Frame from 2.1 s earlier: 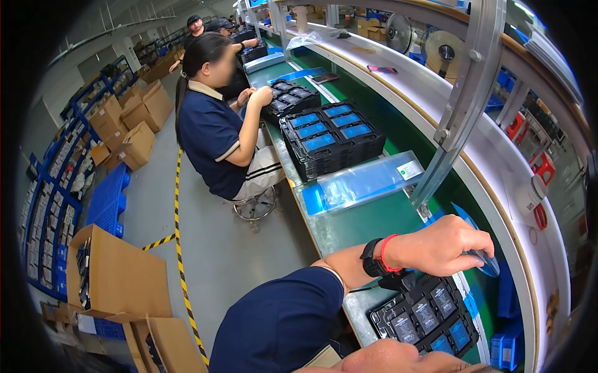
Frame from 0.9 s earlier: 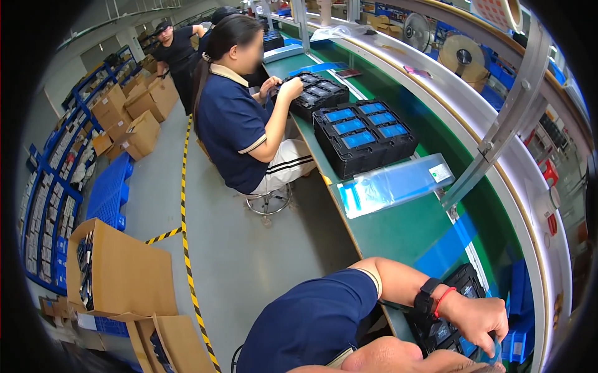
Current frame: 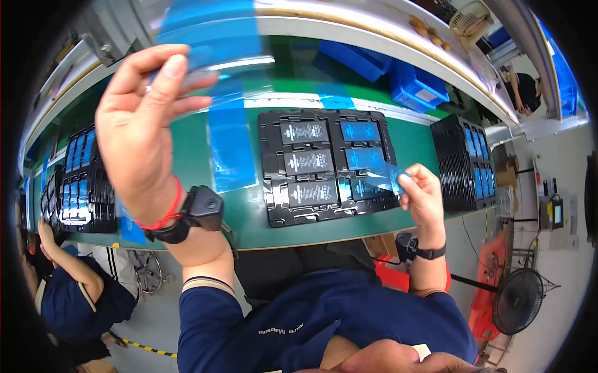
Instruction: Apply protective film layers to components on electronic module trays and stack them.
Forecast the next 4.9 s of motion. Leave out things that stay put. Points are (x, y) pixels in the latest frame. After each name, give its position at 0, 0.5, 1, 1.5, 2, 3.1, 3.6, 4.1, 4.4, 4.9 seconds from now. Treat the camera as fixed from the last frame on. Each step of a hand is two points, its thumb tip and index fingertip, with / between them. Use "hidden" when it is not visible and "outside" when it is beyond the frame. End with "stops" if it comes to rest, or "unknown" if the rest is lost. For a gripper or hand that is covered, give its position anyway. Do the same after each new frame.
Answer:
clear film backing sheet: (217, 61) (229, 74) (233, 75) (230, 74) (231, 69) (225, 76) (259, 18) (256, 20) (296, 36) (345, 97)
blue protective film piece: (383, 177) (375, 187) (374, 187) (375, 186) (375, 186) (365, 191) stops
blue protective film piece: (217, 47) (228, 61) (232, 64) (230, 55) (231, 55) hidden (258, 30) (261, 34) (296, 48) (342, 100)
blue protective film piece: (213, 14) (226, 28) (229, 31) (228, 23) (236, 15) hidden hidden hidden hidden hidden
left hand: (174, 61)/(182, 47) (195, 71)/(195, 41) (198, 70)/(199, 40) (198, 71)/(200, 41) (200, 73)/(201, 46) (220, 65)/(217, 47) (245, 62)/(246, 49) (242, 56)/(235, 15) (285, 73)/(277, 20) (319, 117)/(317, 83)
right hand: (400, 177)/(403, 180) (387, 184)/(394, 186) (386, 183)/(392, 187) (385, 184)/(394, 188) (382, 184)/(390, 189) (329, 205)/(313, 183) (336, 198)/(323, 182) (354, 184)/(348, 171) (376, 160)/(375, 142) (396, 120)/(406, 87)

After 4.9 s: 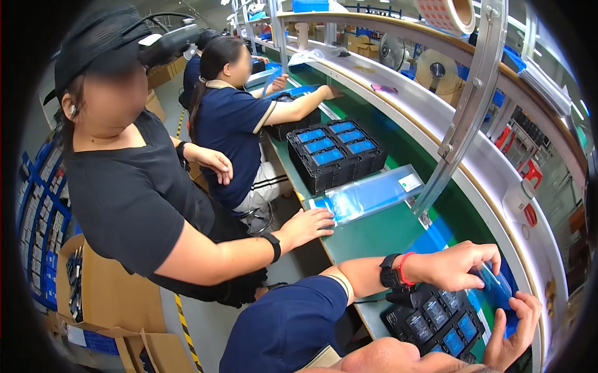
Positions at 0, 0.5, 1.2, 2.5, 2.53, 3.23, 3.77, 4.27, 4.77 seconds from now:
clear film backing sheet: (495, 287) (490, 281) (489, 278) (490, 276) (489, 276) (489, 269) stops
left hand: (479, 287)/(492, 273) (479, 283)/(489, 272) (484, 281)/(489, 275) stops
right hand: (501, 311)/(515, 298) (494, 300)/(504, 288) (493, 298)/(502, 286) (496, 296)/(500, 297) stops

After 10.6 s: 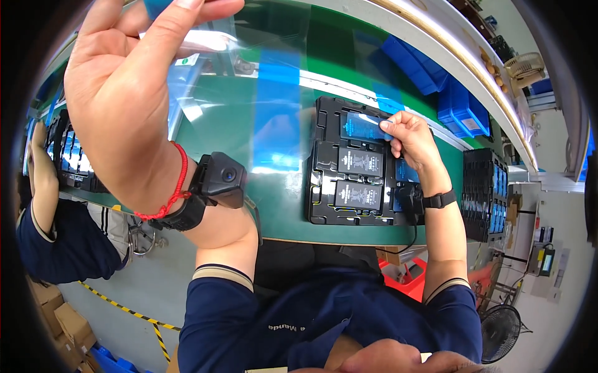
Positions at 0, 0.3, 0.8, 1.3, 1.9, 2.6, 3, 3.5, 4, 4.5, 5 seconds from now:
clear film backing sheet: (229, 42) (235, 36) (234, 36) (252, 4) (370, 36) (392, 100) (307, 38) (286, 39) (292, 41) (300, 48) (409, 102)
blue protective film piece: hidden hidden hidden outside (391, 24) (425, 116) (383, 154) (362, 160) (362, 160) (357, 161) (362, 162)
blue protective film piece: hidden hidden hidden outside outside outside outside outside outside (311, 2) (413, 89)
right hand: (381, 123)/(389, 126) (376, 119)/(385, 123) (374, 122)/(383, 126) (370, 127)/(380, 130) (425, 104)/(447, 72) (422, 133)/(436, 123) (396, 147)/(399, 151) (373, 154)/(379, 158) (372, 155)/(379, 159) (368, 157)/(376, 161) (416, 142)/(429, 137)

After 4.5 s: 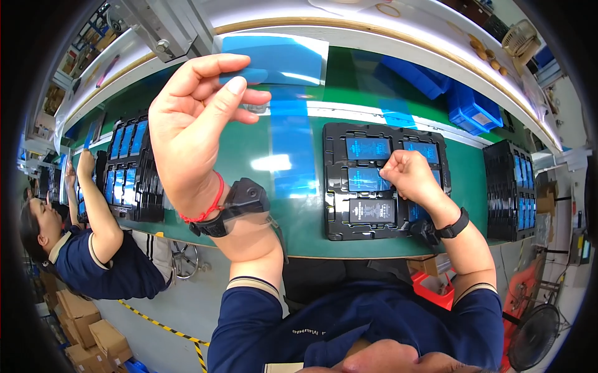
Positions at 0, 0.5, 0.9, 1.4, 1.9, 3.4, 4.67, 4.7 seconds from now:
clear film backing sheet: (276, 101) (387, 119) (411, 139) (398, 114) (390, 143) (341, 157) (313, 137) (311, 136)
blue protective film piece: (273, 60) (416, 111) (475, 162) (498, 160) (459, 185) (371, 210) (383, 218) (383, 218)
left hand: (240, 80)/(242, 59) (361, 116)/(368, 78) (387, 155)/(424, 120) (399, 130)/(412, 121) (405, 155)/(405, 160) (357, 97)/(353, 79) (340, 86)/(337, 74) (339, 88)/(336, 75)
right hand: (382, 173)/(390, 176) (411, 153)/(422, 146) (403, 162)/(413, 153) (455, 140)/(459, 141) (430, 161)/(435, 150) (387, 203)/(392, 207) (439, 192)/(446, 186) (439, 192)/(447, 186)

